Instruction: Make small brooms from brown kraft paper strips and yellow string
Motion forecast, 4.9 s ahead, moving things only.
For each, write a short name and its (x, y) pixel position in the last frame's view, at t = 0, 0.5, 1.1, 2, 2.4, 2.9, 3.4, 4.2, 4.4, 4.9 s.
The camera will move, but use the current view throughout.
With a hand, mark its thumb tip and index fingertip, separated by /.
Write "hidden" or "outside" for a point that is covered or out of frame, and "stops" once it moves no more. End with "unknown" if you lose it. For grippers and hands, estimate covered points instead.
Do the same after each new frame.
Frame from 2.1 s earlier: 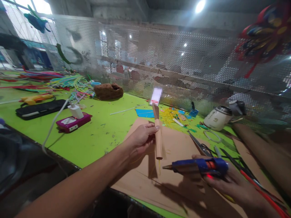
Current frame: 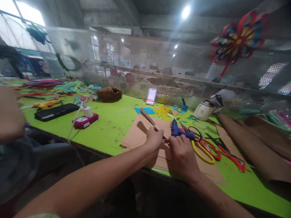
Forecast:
brown kraft paper broom: (156, 127) (155, 142) (155, 141) (156, 141) (156, 141) (156, 140) (155, 140) (155, 140) (154, 140) (153, 142)
left hand: (165, 131)/(161, 130) (157, 144)/(156, 144) (164, 146)/(164, 152) (164, 147)/(167, 146) (162, 153)/(166, 143) (164, 155)/(167, 142) (164, 154)/(168, 143) (164, 159)/(167, 142) (164, 161)/(166, 143) (163, 156)/(166, 145)
right hand: (171, 145)/(168, 143) (174, 153)/(174, 159) (175, 153)/(175, 159) (176, 152)/(173, 155) (175, 154)/(173, 154) (174, 152)/(173, 154) (173, 152)/(170, 155) (162, 165)/(166, 146) (162, 166)/(166, 146) (163, 168)/(166, 147)

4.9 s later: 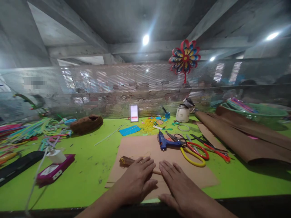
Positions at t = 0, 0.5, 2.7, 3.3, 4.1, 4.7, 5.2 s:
brown kraft paper broom: (145, 168) (145, 169) (150, 138) (152, 136) (149, 137) (148, 138) (155, 136)
yellow string: (122, 161) (122, 162) (138, 125) (144, 123) (145, 127) (144, 130) (146, 127)
left hand: (157, 182)/(159, 166) (155, 172)/(154, 178) (147, 151)/(151, 152) (152, 135)/(158, 134) (152, 138)/(152, 138) (150, 137)/(152, 139) (150, 134)/(145, 135)
right hand: (161, 197)/(160, 168) (166, 184)/(161, 171) (161, 154)/(161, 161) (158, 149)/(154, 157) (153, 158)/(151, 159) (153, 161)/(151, 157) (170, 157)/(168, 156)

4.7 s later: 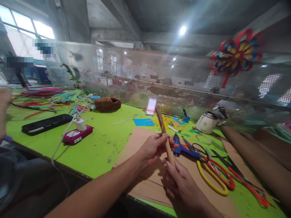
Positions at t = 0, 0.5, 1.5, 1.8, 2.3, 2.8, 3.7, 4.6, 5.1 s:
brown kraft paper broom: (165, 136) (172, 136) (210, 145) (217, 158) (232, 147) (216, 134) (196, 131) (165, 139) (158, 142)
yellow string: (163, 126) (165, 124) (154, 164) (173, 140) (184, 122) (182, 102) (182, 147) (168, 155) (161, 155)
left hand: (168, 136)/(170, 139) (170, 133)/(163, 132) (146, 128)/(139, 132) (134, 126)/(126, 130) (149, 133)/(151, 126) (190, 110)/(185, 104) (199, 217)/outside (174, 148)/(173, 147) (169, 160)/(172, 157)
right hand: (166, 163)/(162, 157) (184, 165)/(181, 163) (251, 185)/(241, 176) (250, 201)/(233, 184) (267, 207)/(244, 188) (234, 184)/(221, 180) (193, 163)/(186, 164) (165, 169)/(161, 161) (163, 172)/(158, 162)

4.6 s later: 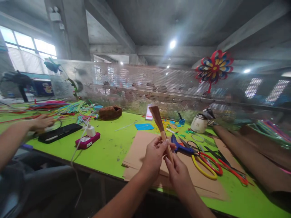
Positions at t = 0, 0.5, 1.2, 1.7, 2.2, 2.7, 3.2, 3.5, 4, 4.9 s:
brown kraft paper broom: (163, 135) (158, 138) (167, 152) (166, 159) (156, 153) (155, 154) (152, 147) (154, 145) (155, 144) (161, 144)
yellow string: (166, 147) (162, 148) (176, 178) (182, 198) (183, 195) (182, 161) (172, 152) (173, 150) (172, 147) (179, 144)
left hand: (170, 139)/(170, 140) (168, 150)/(170, 149) (155, 166)/(175, 157) (176, 178)/(172, 182) (161, 160)/(159, 162) (159, 158)/(158, 160) (158, 150)/(158, 152) (159, 149)/(160, 151) (160, 149)/(159, 151) (163, 148)/(162, 150)
right hand: (165, 157)/(162, 153) (164, 161)/(159, 155) (181, 184)/(176, 191) (184, 195)/(180, 204) (187, 199)/(177, 194) (206, 164)/(213, 176) (204, 145)/(202, 141) (184, 149)/(178, 151) (187, 147)/(184, 149) (194, 140)/(193, 144)

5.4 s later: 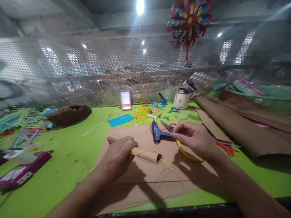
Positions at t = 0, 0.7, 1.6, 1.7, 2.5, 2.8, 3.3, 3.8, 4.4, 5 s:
brown kraft paper broom: (134, 150) (133, 151) (132, 147) (131, 146) (128, 153) (131, 153) (131, 151) (130, 147) (126, 147) (127, 151)
yellow string: (161, 160) (160, 164) (152, 171) (151, 172) (153, 164) (152, 157) (151, 154) (147, 164) (143, 166) (150, 149)
left hand: (133, 150)/(135, 152) (132, 151)/(136, 152) (133, 148)/(133, 151) (134, 148)/(133, 152) (138, 160)/(137, 162) (140, 160)/(139, 160) (137, 156)/(135, 157) (135, 150)/(134, 153) (135, 152)/(133, 154) (133, 156)/(131, 158)
right hand: (170, 135)/(174, 137) (171, 143)/(179, 148) (176, 132)/(180, 140) (174, 136)/(176, 138) (162, 149)/(157, 144) (156, 161)/(152, 152) (165, 150)/(165, 154) (165, 144)/(168, 148) (143, 170)/(143, 170) (167, 141)/(176, 148)

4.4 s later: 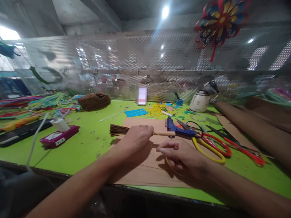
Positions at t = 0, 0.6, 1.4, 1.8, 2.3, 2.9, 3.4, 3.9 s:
brown kraft paper broom: (142, 132) (143, 135) (141, 135) (140, 140) (137, 142) (148, 143) (149, 146) (144, 143)
yellow string: (158, 150) (165, 138) (156, 148) (173, 145) (155, 143) (160, 145) (160, 148) (160, 144)
left hand: (150, 138)/(148, 139) (148, 141)/(146, 143) (148, 139)/(148, 142) (149, 145)/(145, 146) (152, 145)/(148, 146) (157, 149)/(152, 150) (156, 150)/(150, 156) (151, 144)/(146, 152)
right hand: (160, 151)/(158, 153) (184, 132)/(193, 141) (159, 157)/(162, 154) (197, 151)/(199, 156) (156, 148)/(154, 144) (169, 147)/(174, 155) (167, 151)/(171, 158) (170, 153)/(173, 158)

